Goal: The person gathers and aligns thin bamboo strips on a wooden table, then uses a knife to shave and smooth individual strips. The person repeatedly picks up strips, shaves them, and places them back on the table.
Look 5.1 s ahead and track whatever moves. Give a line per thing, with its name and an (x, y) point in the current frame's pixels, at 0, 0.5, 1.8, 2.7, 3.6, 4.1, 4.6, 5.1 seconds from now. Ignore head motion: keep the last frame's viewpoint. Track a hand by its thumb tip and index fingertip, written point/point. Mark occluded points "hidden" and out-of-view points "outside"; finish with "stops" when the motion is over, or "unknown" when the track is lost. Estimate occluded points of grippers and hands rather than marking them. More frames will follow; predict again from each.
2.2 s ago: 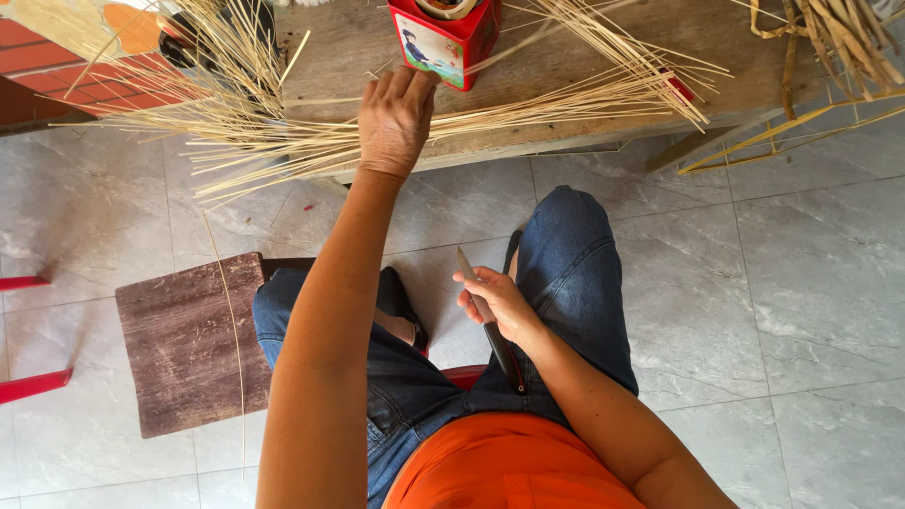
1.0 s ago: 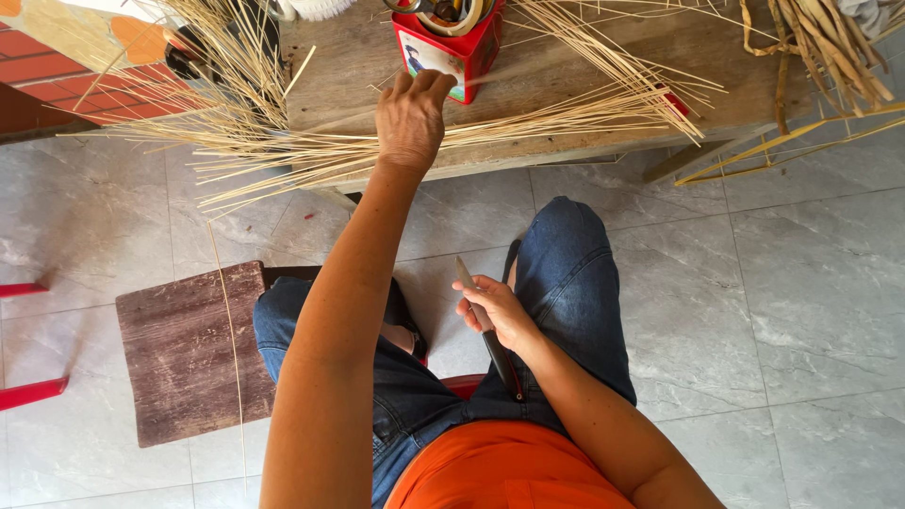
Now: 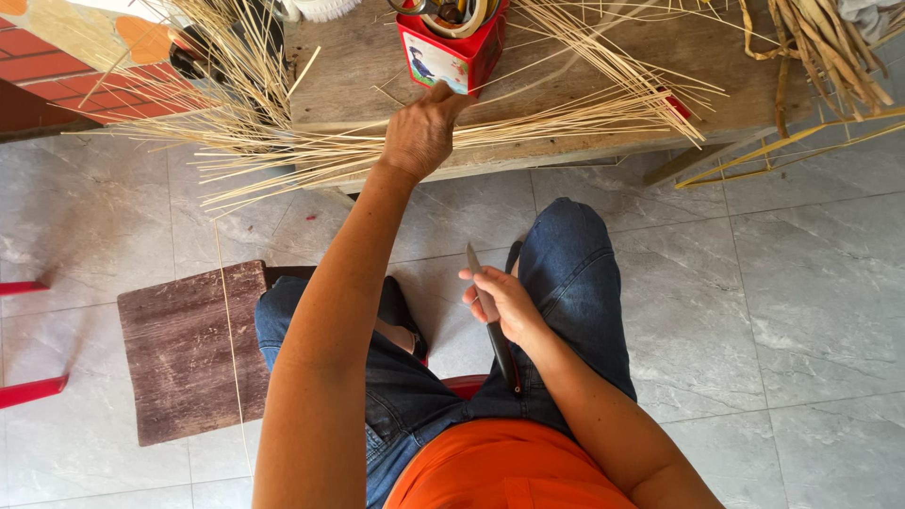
knife with black handle: (492, 320) (523, 178) (463, 312) (477, 348) (482, 359) (496, 301) (534, 262) (470, 314)
thin bamboo strip: (478, 89) (467, 124) (404, 340) (390, 345) (377, 324) (373, 318) (381, 321) (384, 309)
left hand: (455, 110)/(469, 102) (446, 133)/(459, 124) (368, 399)/(388, 385) (372, 373)/(392, 355) (364, 346)/(382, 329) (350, 347)/(367, 335) (359, 344)/(376, 336) (370, 328)/(385, 317)
right hand: (476, 275)/(462, 276) (521, 132)/(512, 99) (450, 306)/(437, 266) (464, 316)/(428, 272) (453, 313)/(414, 277) (471, 259)/(443, 226) (529, 210)/(510, 172) (439, 284)/(413, 266)

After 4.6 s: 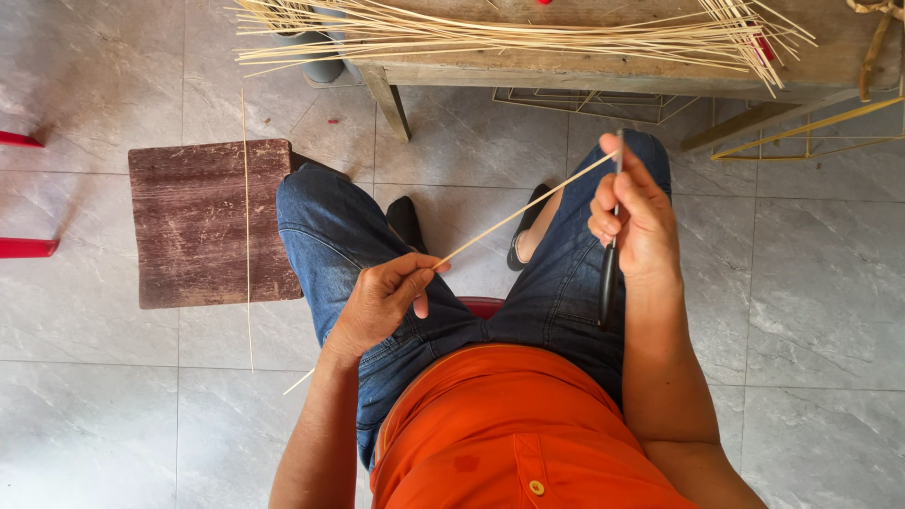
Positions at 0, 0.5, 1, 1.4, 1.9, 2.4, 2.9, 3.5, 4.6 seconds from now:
knife with black handle: (614, 229) (543, 264) (605, 231) (518, 275) (624, 230) (621, 218) (550, 248) (624, 224) (593, 242)
thin bamboo strip: (452, 254) (460, 242) (446, 242) (485, 223) (459, 243) (452, 233) (516, 206) (571, 176) (545, 189)
left hand: (429, 270)/(444, 269) (444, 256)/(458, 251) (420, 259)/(434, 257) (460, 241)/(473, 241) (437, 256)/(450, 260) (443, 238)/(453, 238) (475, 235)/(488, 230) (442, 246)/(452, 251) (438, 250)/(448, 251)
right hand: (624, 174)/(609, 138) (520, 228)/(496, 208) (607, 178)/(594, 147) (496, 253)/(473, 218) (625, 183)/(622, 145) (613, 180)/(630, 136) (531, 226)/(518, 180) (627, 174)/(628, 132) (587, 200)/(573, 158)

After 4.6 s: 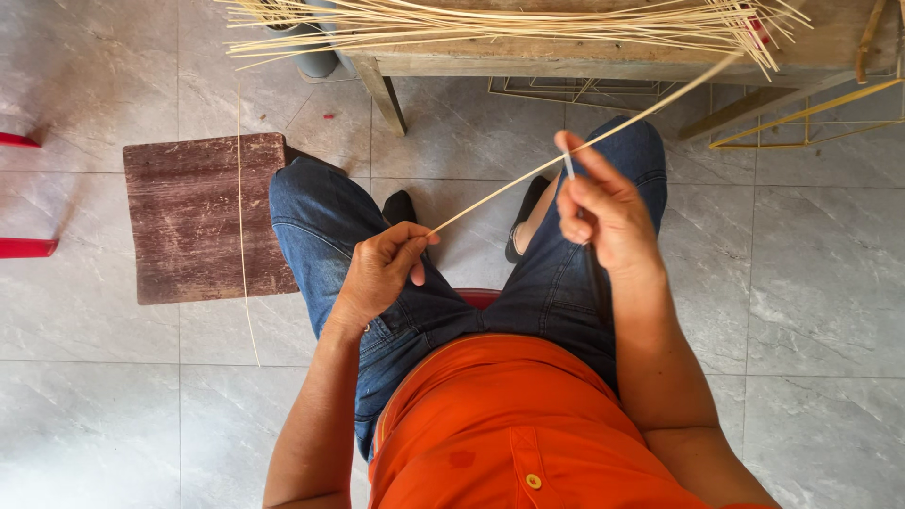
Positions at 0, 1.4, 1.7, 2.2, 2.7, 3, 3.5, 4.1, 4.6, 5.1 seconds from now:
knife with black handle: (584, 226) (521, 252) (503, 257) (575, 233) (583, 223) (559, 231) (536, 236) (541, 247) (619, 218) (675, 223)
thin bamboo strip: (534, 173) (587, 150) (535, 164) (552, 153) (537, 174) (528, 168) (601, 109) (568, 149) (508, 210) (476, 159)
left hand: (426, 238)/(437, 240) (451, 222)/(464, 213) (451, 221)/(460, 221) (432, 232)/(442, 234) (423, 250)/(431, 248) (451, 225)/(447, 214) (432, 246)/(448, 257) (443, 250)/(456, 253) (397, 280)/(413, 286) (391, 254)/(407, 254)
right hand: (577, 183)/(562, 139) (496, 226)/(477, 186) (478, 238)/(460, 199) (561, 184)/(547, 144) (578, 176)/(560, 144) (549, 180)/(536, 146) (517, 204)/(491, 177) (524, 210)/(501, 184) (620, 169)/(599, 142) (711, 144)/(719, 101)

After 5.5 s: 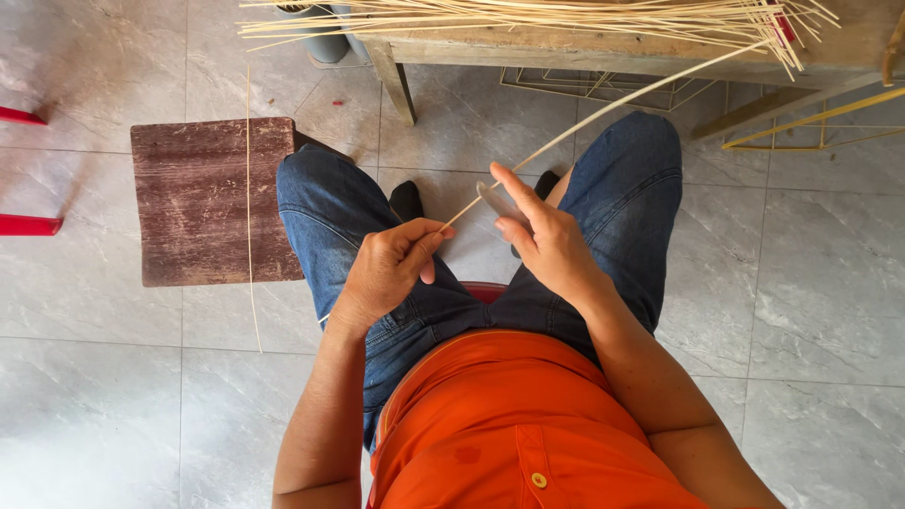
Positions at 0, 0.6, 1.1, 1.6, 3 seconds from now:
knife with black handle: (526, 232) (622, 222) (524, 242) (537, 225) (571, 227)
thin bamboo strip: (534, 156) (293, 175) (426, 177) (529, 164) (242, 172)
left hand: (439, 235)/(451, 234) (292, 224)/(298, 209) (391, 246)/(398, 228) (431, 256)/(435, 238) (240, 266)/(226, 258)
right hand: (499, 222)/(503, 163) (626, 168)/(623, 145) (503, 238)/(514, 170) (509, 217)/(506, 172) (569, 183)/(563, 165)

